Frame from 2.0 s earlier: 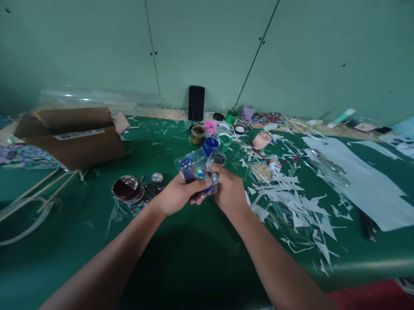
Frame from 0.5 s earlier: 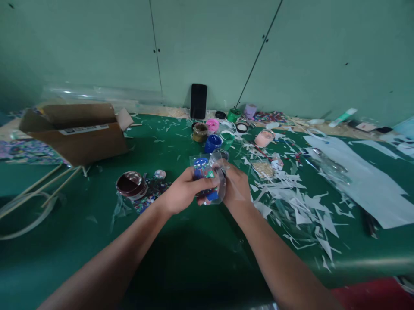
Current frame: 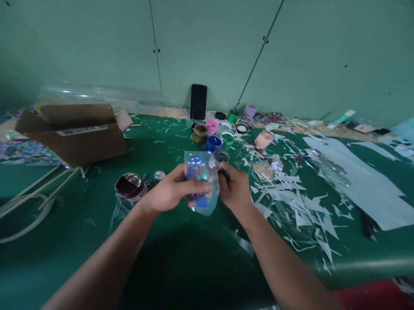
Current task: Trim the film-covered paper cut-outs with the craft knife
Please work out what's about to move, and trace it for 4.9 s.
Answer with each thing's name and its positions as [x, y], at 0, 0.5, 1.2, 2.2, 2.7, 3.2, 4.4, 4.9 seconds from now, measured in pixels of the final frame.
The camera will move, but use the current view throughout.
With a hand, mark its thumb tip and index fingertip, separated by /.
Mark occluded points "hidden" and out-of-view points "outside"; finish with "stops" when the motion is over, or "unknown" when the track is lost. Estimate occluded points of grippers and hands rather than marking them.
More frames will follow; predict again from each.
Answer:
film-covered blue paper figure cut-out: [200, 181] [203, 175] [210, 192] [204, 190] [207, 196] [207, 196] [200, 161] [190, 161]
green-handled craft knife: [224, 174] [221, 175] [223, 177] hidden hidden hidden [241, 167] [221, 176]
left hand: [215, 185]/[205, 192] [215, 175]/[201, 190] [224, 194]/[216, 204] [219, 180]/[209, 201] [224, 192]/[213, 209] [220, 187]/[211, 199] [212, 167]/[209, 179] [213, 164]/[210, 184]
right hand: [220, 172]/[212, 178] [218, 174]/[207, 171] [214, 176]/[209, 180] [213, 177]/[207, 179] [206, 183]/[209, 189] [210, 181]/[214, 188] [219, 166]/[224, 180] [213, 172]/[213, 178]

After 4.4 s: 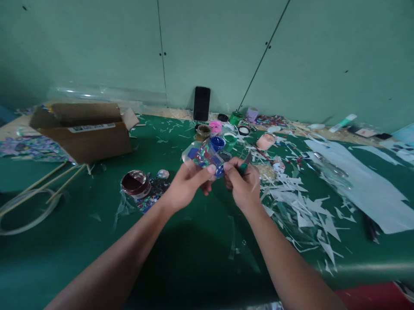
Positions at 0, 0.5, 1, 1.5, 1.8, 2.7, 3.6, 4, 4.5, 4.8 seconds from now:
film-covered blue paper figure cut-out: [204, 158] [194, 159] [195, 161] [199, 162] [204, 165] [209, 175] [217, 178] [211, 174] stops
green-handled craft knife: [245, 165] [225, 175] [224, 175] [225, 177] [225, 180] [238, 168] [236, 168] [230, 177] [228, 175] [224, 173]
left hand: [216, 164]/[213, 177] [217, 161]/[214, 182] [217, 162]/[214, 182] [222, 169]/[213, 188] [225, 175]/[216, 193] [215, 167]/[207, 187] [229, 180]/[231, 192] [221, 171]/[216, 183] stops
right hand: [223, 164]/[227, 178] [217, 170]/[216, 176] [217, 171]/[214, 172] [216, 175]/[214, 171] [213, 180]/[212, 172] [227, 164]/[230, 177] [226, 164]/[232, 177] [218, 176]/[225, 185] [217, 173]/[220, 181] [217, 170]/[217, 178]

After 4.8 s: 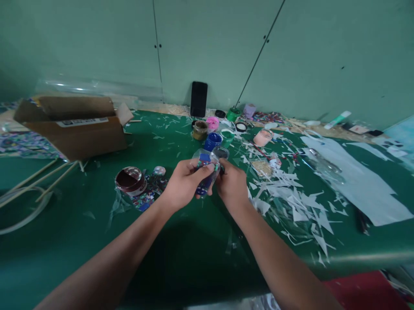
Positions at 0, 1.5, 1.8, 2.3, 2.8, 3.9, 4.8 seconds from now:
film-covered blue paper figure cut-out: [206, 173] [207, 183] [210, 186] [211, 202] [215, 205] [190, 240] [190, 271]
green-handled craft knife: [221, 170] [223, 171] [225, 169] [229, 165] [284, 139] hidden [232, 270]
left hand: [216, 165]/[213, 180] [215, 172]/[207, 188] [219, 178]/[208, 195] [227, 195]/[209, 204] [217, 206]/[216, 192] [198, 282]/[204, 254] [216, 291]/[207, 309]
right hand: [214, 167]/[214, 175] [213, 174]/[212, 179] [213, 177]/[214, 182] [215, 162]/[226, 176] [269, 123]/[262, 144] [206, 230]/[211, 237] [222, 281]/[221, 287]

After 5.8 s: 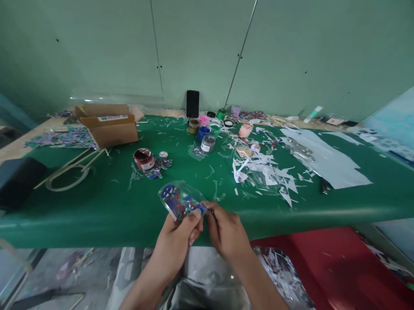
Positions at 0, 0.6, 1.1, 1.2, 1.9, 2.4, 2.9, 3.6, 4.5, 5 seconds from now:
film-covered blue paper figure cut-out: [182, 202] [193, 217] [180, 206] [181, 207] [184, 208] [184, 208] [189, 212] [194, 218] [214, 228] [205, 222]
green-handled craft knife: [213, 217] [213, 220] [220, 219] [219, 228] [218, 228] [220, 230] [220, 231] [219, 230] [281, 241] [324, 248]
left hand: [205, 210]/[195, 227] [206, 237]/[194, 247] [200, 217]/[190, 236] [199, 217]/[192, 236] [205, 221]/[194, 242] [204, 217]/[199, 236] [210, 223]/[197, 245] [214, 233]/[204, 254] [230, 251]/[218, 268] [226, 229]/[220, 249]
right hand: [210, 211]/[196, 208] [206, 209]/[195, 203] [211, 212]/[209, 225] [212, 218]/[211, 234] [214, 216]/[210, 230] [216, 219]/[214, 236] [220, 222]/[213, 235] [218, 220]/[212, 231] [217, 213]/[214, 220] [312, 226]/[323, 249]

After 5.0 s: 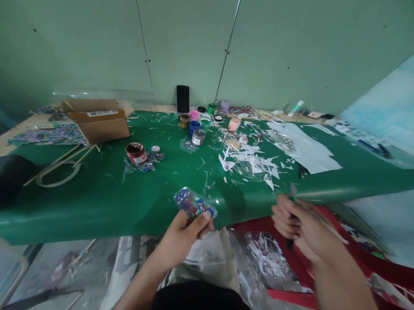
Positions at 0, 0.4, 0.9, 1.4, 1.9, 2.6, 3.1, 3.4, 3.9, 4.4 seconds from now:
film-covered blue paper figure cut-out: [195, 205] [189, 199] [182, 216] outside hidden hidden hidden hidden hidden hidden
green-handled craft knife: [292, 217] [285, 223] [274, 234] outside hidden hidden outside outside outside hidden
left hand: [213, 209]/[209, 227] [199, 202]/[209, 199] [198, 216]/[210, 246] unknown

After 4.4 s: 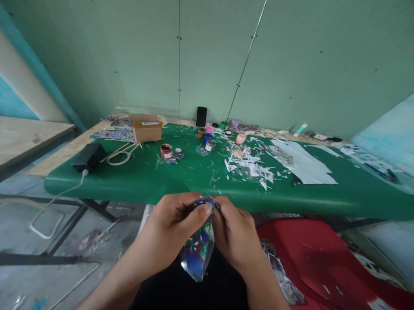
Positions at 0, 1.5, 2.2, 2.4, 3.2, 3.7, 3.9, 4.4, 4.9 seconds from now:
film-covered blue paper figure cut-out: [199, 240] [193, 230] [193, 235] [194, 235] [191, 235] [192, 236] [191, 238] [189, 243] [189, 242]
green-handled craft knife: [217, 207] [216, 210] [216, 210] [217, 208] [214, 213] [213, 212] [213, 212] [218, 218] [216, 218]
left hand: [210, 204]/[202, 226] [205, 202]/[200, 224] [212, 211]/[206, 225] [211, 208]/[210, 223] [205, 202]/[197, 225] [207, 208]/[198, 230] [208, 210]/[195, 230] [214, 216]/[206, 234] [207, 212]/[200, 232]
right hand: [211, 208]/[198, 207] [210, 209]/[198, 206] [209, 209]/[198, 208] [211, 208]/[200, 205] [209, 213]/[197, 212] [209, 213]/[196, 208] [208, 213]/[196, 209] [211, 215]/[197, 218] [209, 217]/[197, 214]

